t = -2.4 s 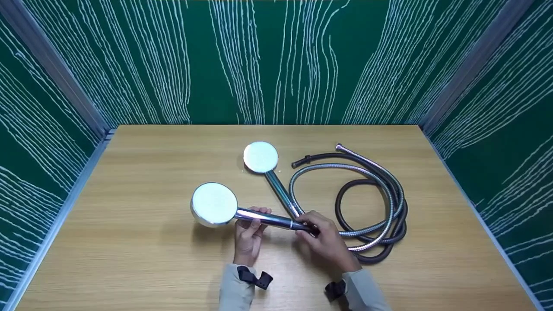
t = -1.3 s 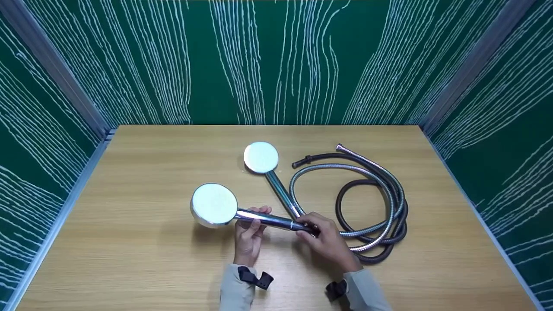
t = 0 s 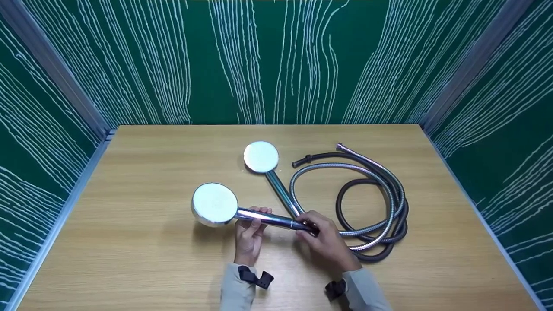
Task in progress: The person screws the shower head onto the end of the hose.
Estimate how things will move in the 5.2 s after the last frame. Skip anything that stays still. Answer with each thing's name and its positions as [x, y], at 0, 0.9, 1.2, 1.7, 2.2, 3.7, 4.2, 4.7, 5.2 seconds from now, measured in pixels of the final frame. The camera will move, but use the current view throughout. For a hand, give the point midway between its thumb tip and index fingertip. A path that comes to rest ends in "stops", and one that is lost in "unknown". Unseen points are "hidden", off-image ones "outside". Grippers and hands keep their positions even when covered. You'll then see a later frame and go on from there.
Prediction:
chrome shower head with white face: [236, 213] [235, 212] [235, 212] [235, 212] [236, 212] [239, 210] [243, 206] [248, 200] [254, 198]
right hand: [307, 225] [306, 223] [307, 224] [307, 224] [306, 224] [308, 226] [308, 232] [302, 236] [300, 238]

